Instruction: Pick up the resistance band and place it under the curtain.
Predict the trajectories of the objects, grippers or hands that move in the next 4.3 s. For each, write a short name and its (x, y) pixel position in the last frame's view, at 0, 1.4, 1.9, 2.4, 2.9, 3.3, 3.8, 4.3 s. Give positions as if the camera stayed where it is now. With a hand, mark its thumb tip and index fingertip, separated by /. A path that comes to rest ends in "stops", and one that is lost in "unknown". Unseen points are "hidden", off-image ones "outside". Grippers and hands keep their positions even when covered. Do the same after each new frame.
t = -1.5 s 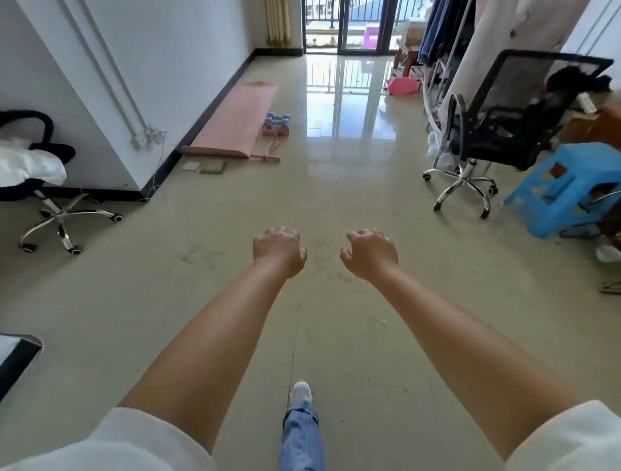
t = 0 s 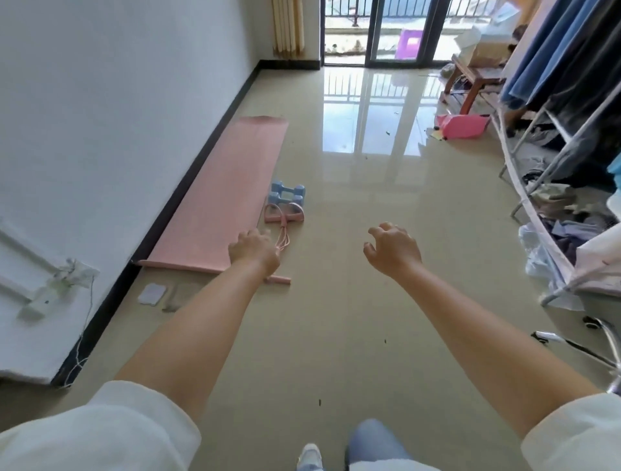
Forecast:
left hand: (274, 245)/(262, 235) (263, 177)/(258, 184) (278, 243)/(274, 247) (275, 266)/(274, 267) (270, 264)/(265, 264) (267, 253)/(263, 256) (269, 260)/(261, 260) (268, 258)/(257, 259)
right hand: (368, 242)/(373, 232) (284, 152)/(280, 155) (285, 215)/(281, 217) (285, 231)/(280, 231) (283, 226)/(280, 228) (282, 228)/(279, 228) (284, 218)/(273, 218) (281, 216)/(277, 215)

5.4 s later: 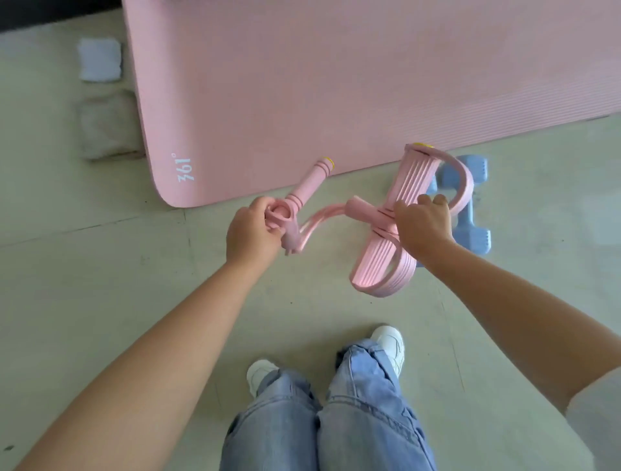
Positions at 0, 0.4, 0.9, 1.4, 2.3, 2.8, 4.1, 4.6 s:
pink pedal resistance band: (340, 216) hidden hidden hidden hidden hidden outside outside

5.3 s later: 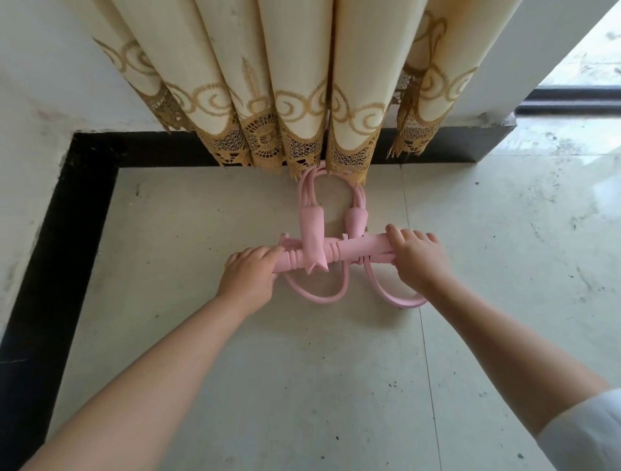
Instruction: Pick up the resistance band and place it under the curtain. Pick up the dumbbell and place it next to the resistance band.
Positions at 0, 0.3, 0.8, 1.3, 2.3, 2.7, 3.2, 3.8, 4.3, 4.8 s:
pink pedal resistance band: (333, 245) (358, 239) (387, 243) stops
left hand: (274, 267)/(283, 237) (307, 257)/(317, 227) (345, 269)/(358, 244) (331, 241)/(328, 203) unknown
right hand: (401, 254)/(389, 224) (430, 251)/(422, 226) (456, 269)/(446, 231) (419, 255)/(426, 228) unknown

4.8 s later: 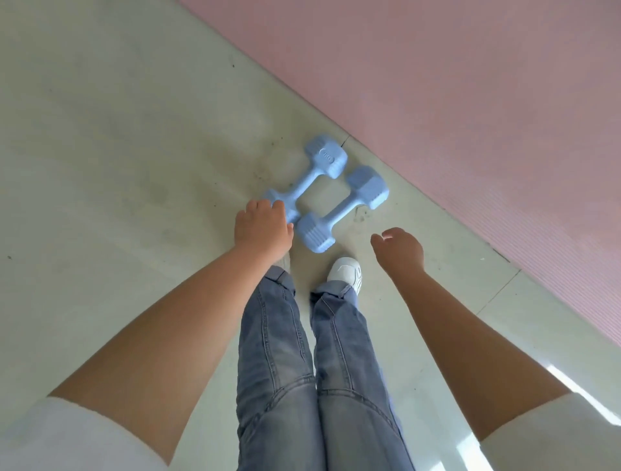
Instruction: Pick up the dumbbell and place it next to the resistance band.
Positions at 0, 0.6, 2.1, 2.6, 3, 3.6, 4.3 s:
light blue dumbbell: (306, 182) (305, 182) outside outside outside outside outside
light blue dumbbell: (343, 209) (345, 210) outside outside outside outside outside
left hand: (286, 219)/(273, 210) (307, 188)/(297, 181) outside outside outside outside outside
right hand: (376, 237)/(381, 233) (333, 205)/(339, 210) outside outside outside outside outside

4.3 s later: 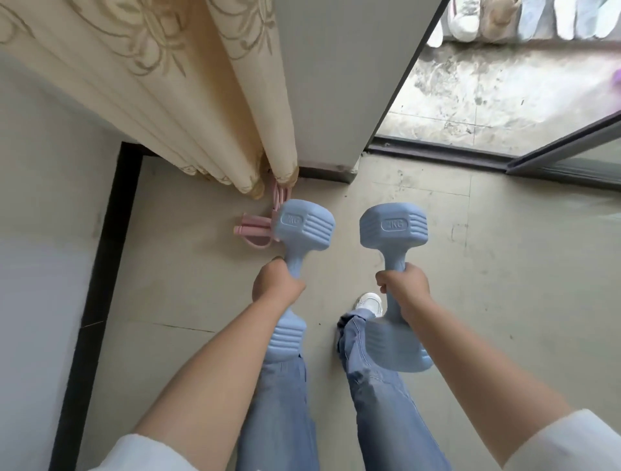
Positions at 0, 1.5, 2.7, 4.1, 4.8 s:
pink pedal resistance band: (264, 223) (264, 223) (268, 219) (249, 222) (249, 222)
light blue dumbbell: (290, 277) (278, 255) (261, 250) (321, 223) (319, 223)
light blue dumbbell: (396, 285) (321, 202) stops
left hand: (296, 280)/(286, 272) (279, 257)/(281, 255) (263, 255)/(267, 248) (319, 224)/(324, 224) (316, 225)/(320, 222)
right hand: (383, 282)/(386, 280) (321, 198)/(317, 192) (300, 233)/(299, 224) (344, 222)/(358, 211) (341, 221)/(349, 210)

